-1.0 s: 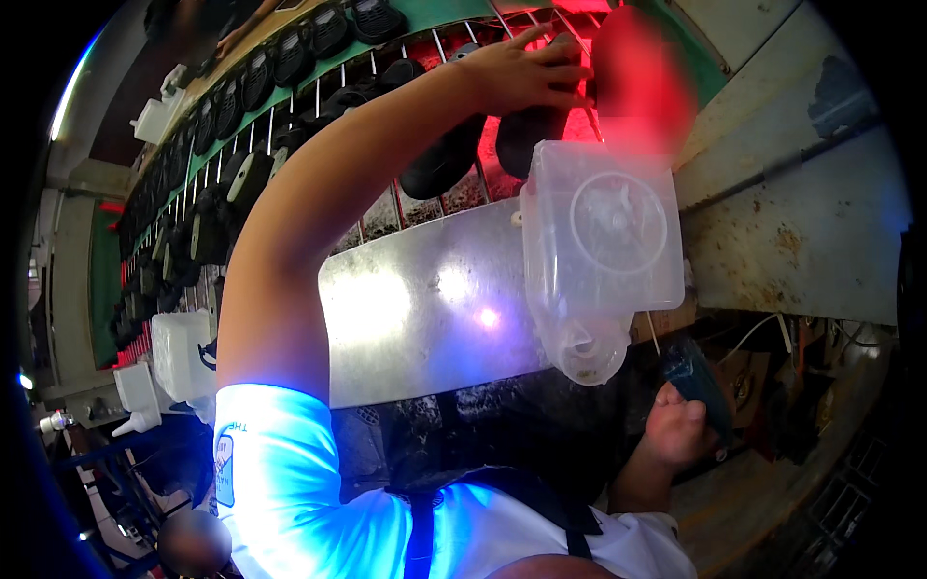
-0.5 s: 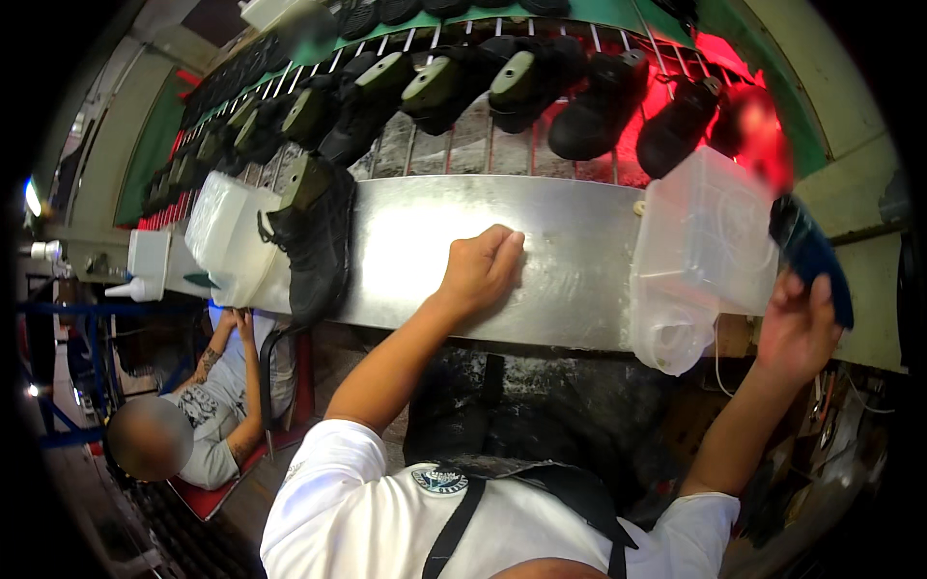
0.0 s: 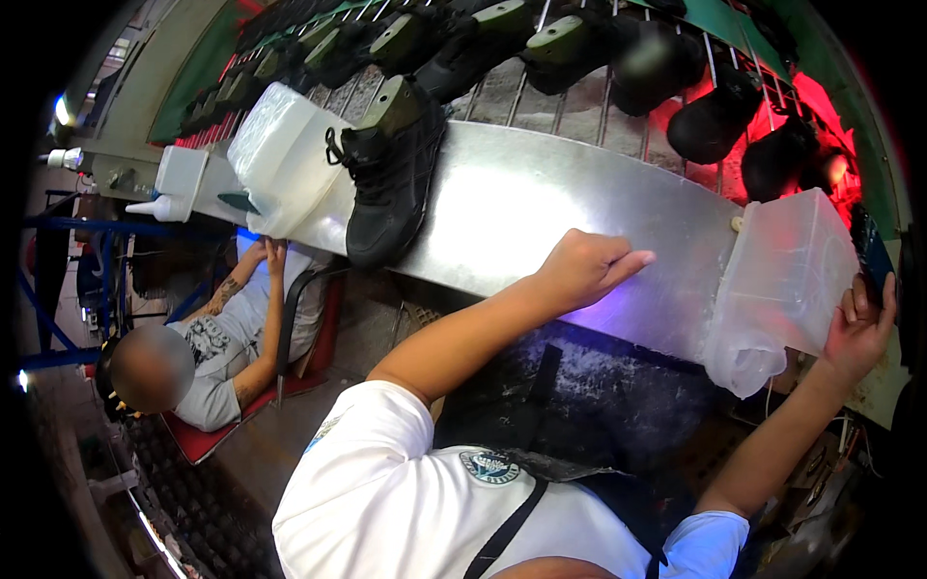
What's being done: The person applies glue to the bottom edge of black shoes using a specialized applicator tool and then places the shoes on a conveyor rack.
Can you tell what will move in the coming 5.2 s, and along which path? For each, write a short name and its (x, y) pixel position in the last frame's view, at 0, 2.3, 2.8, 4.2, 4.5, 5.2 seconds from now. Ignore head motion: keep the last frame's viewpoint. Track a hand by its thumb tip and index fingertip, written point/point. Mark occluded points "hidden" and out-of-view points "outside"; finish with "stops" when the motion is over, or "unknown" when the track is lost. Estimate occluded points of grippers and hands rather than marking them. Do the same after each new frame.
dark green glue brush: (872, 253) hidden hidden (780, 406) (762, 388) (707, 426)
black shoe on a last: (572, 51) (572, 51) (572, 51) (595, 153) (586, 144) (557, 330)
left hand: (636, 256)/(629, 249) (682, 282)/(681, 279) (665, 216)/(673, 197) (590, 245)/(599, 182) (583, 237)/(592, 170) (540, 316)/(560, 296)

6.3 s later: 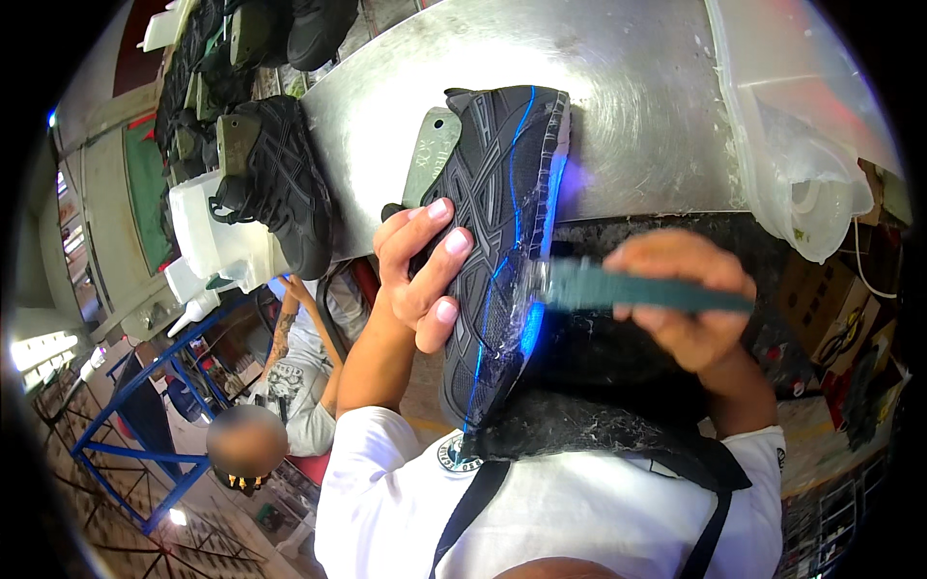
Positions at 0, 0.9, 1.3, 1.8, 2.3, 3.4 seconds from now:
dark green glue brush: (637, 288) (662, 212) (655, 298) (655, 357) (656, 428) (673, 510)
black shoe on a last: (495, 246) (498, 246) (501, 248) (509, 257) (510, 272) (522, 265)
left hand: (479, 286)/(453, 290) (479, 289)/(470, 317) (479, 286)/(472, 306) (490, 274)/(494, 299) (491, 260)/(501, 285) (501, 220)/(475, 149)
right hand: (634, 311)/(634, 265) (657, 220)/(652, 183) (634, 316)/(638, 279) (641, 368)/(651, 322) (637, 437)/(661, 399) (674, 515)/(688, 481)

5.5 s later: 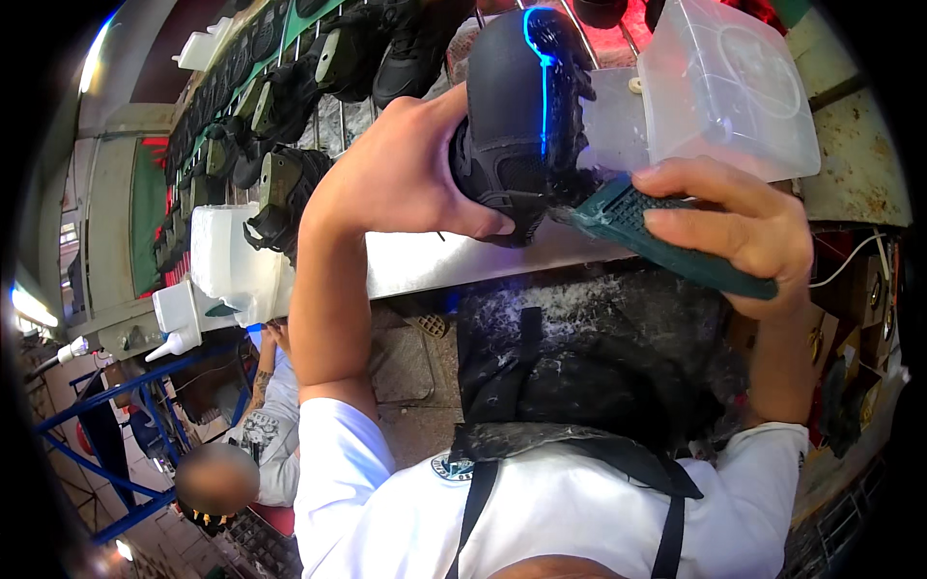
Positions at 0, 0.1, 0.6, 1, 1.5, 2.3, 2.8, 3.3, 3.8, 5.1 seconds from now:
dark green glue brush: (669, 236) (728, 164) (682, 167) (646, 181) (618, 189) (614, 178) (652, 135) (680, 94) (774, 246) (699, 352)
black shoe on a last: (521, 123) (523, 121) (512, 132) (498, 146) (499, 155) (485, 151) (487, 125) (495, 120) (413, 166) (530, 265)
left hand: (496, 219)/(516, 114) (500, 214)/(520, 109) (494, 197)/(503, 107) (494, 183)/(500, 96) (510, 165)/(497, 67) (495, 173)/(483, 84) (505, 191)/(468, 99) (509, 204)/(468, 99) (468, 260)/(436, 194) (468, 274)/(500, 134)
right hand: (685, 239)/(667, 204) (736, 209)/(717, 138) (715, 196)/(677, 142) (666, 195)/(637, 159) (628, 203)/(605, 170) (612, 191)/(606, 147) (642, 155)/(625, 119) (673, 99)/(650, 62) (770, 244)/(778, 228) (722, 371)/(711, 318)

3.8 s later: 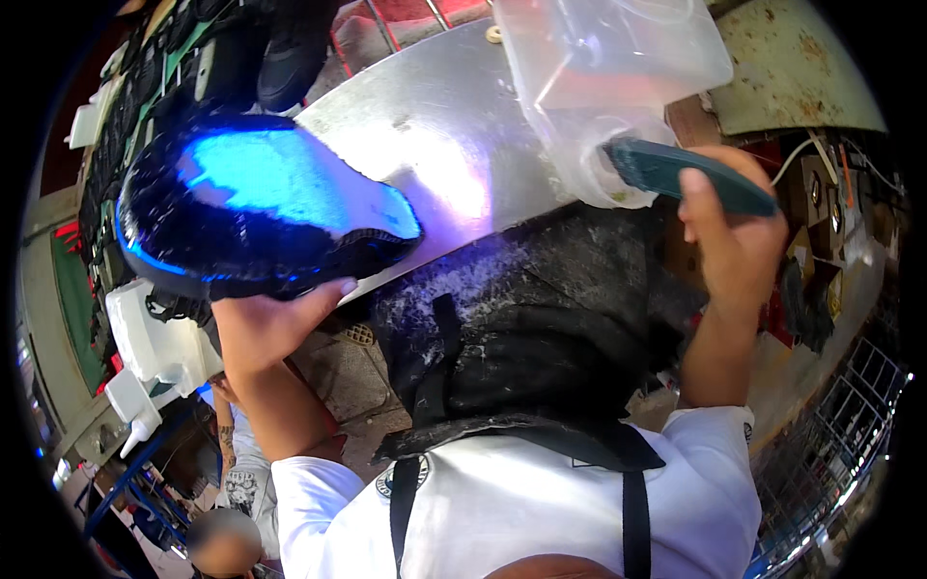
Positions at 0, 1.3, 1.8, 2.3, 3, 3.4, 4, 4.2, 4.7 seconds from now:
dark green glue brush: (690, 174) (606, 340) (582, 319) (614, 285) (618, 325) (649, 342) (714, 287) (817, 282) (801, 273)
black shoe on a last: (261, 203) (394, 276) (381, 274) (386, 262) (390, 269) (390, 268) (383, 278) (399, 259) (387, 302)
left hand: (344, 281)/(292, 222) (317, 316)/(336, 138) (318, 307)/(322, 124) (333, 284)/(319, 107) (327, 252)/(326, 118) (313, 222)/(334, 129) (278, 252)/(317, 223) (329, 254)/(371, 231) (366, 323)/(441, 336)
right hand: (684, 172)/(690, 152) (645, 353)/(610, 298) (590, 347)/(586, 291) (609, 319)/(608, 265) (628, 360)/(604, 303) (648, 384)/(631, 308) (729, 347)/(674, 278) (826, 305)/(761, 204) (780, 287)/(671, 204)

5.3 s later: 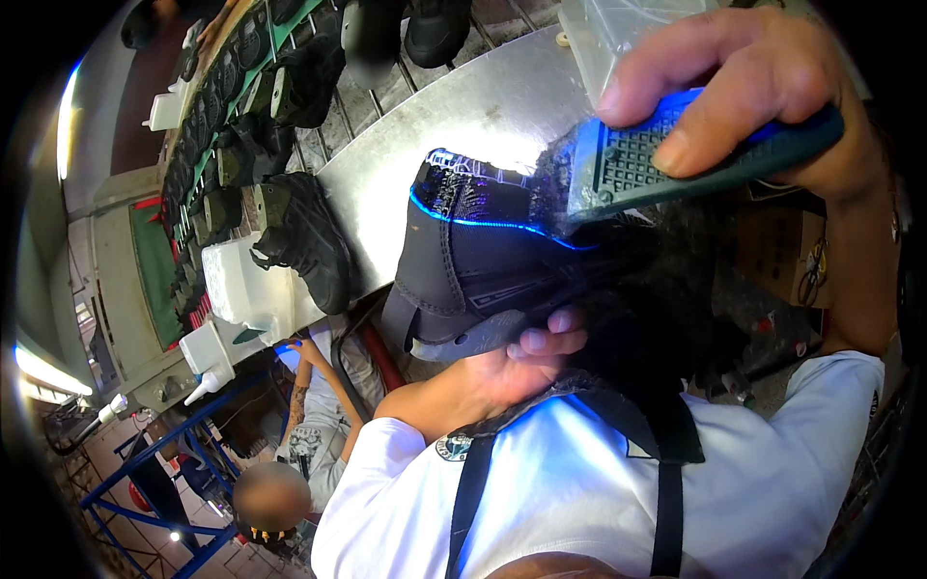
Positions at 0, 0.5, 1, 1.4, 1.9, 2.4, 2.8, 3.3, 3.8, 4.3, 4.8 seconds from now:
dark green glue brush: (695, 148) (686, 91) (647, 136) (662, 129) (768, 212) (729, 138) (804, 153) (808, 162) (796, 171) (776, 162) (777, 155)
black shoe on a last: (492, 253) (528, 254) (489, 221) (481, 237) (487, 232) (456, 214) (329, 1) outside outside outside outside
left hand: (524, 265)/(570, 274) (433, 231)/(475, 177) (400, 214)/(412, 128) (388, 214)/(424, 159) (410, 211)/(446, 188) (380, 212)/(413, 174) (367, 28)/outside outside outside outside outside
right hand: (720, 171)/(694, 154) (738, 85)/(693, 79) (669, 150)/(624, 113) (703, 190)/(589, 121) (753, 256)/(670, 210) (747, 166)/(720, 129) (795, 175)/(812, 142) (809, 188)/(828, 164) (803, 191)/(813, 168) (791, 187)/(801, 157) (787, 188)/(802, 155)

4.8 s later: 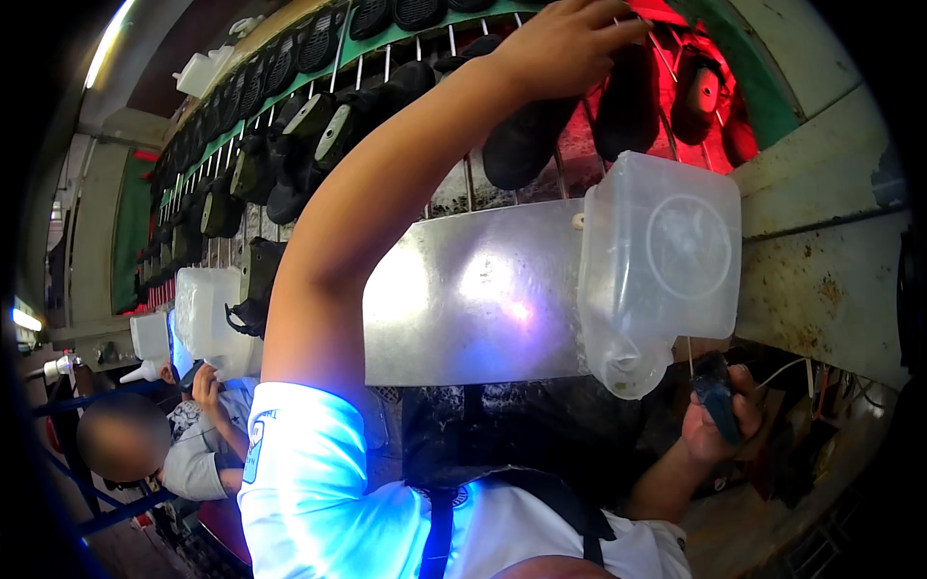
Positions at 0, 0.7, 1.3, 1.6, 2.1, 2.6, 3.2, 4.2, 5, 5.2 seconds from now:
dark green glue brush: (716, 397) (724, 402) (715, 418) (697, 409) (656, 376) (670, 374) (489, 421) (522, 372) (515, 407) (515, 433)
black shoe on a last: hidden hidden (408, 117) (356, 130) (367, 262) (384, 366) (430, 393) stops
left hand: (617, 49)/(646, 25) (426, 74)/(419, 58) (419, 125)/(406, 98) (383, 125)/(335, 77) (407, 319)/(368, 267) (335, 325)/(375, 294) (400, 391)/(404, 361) (417, 396)/(421, 394) (417, 395)/(422, 389) (421, 390)/(428, 393)
right hand: (711, 425)/(738, 403) (723, 429)/(740, 387) (713, 446)/(730, 407) (707, 435)/(717, 389) (654, 376)/(667, 362) (686, 376)/(685, 363) (501, 440)/(492, 411) (517, 381)/(517, 363) (510, 418)/(511, 398) (510, 440)/(509, 416)

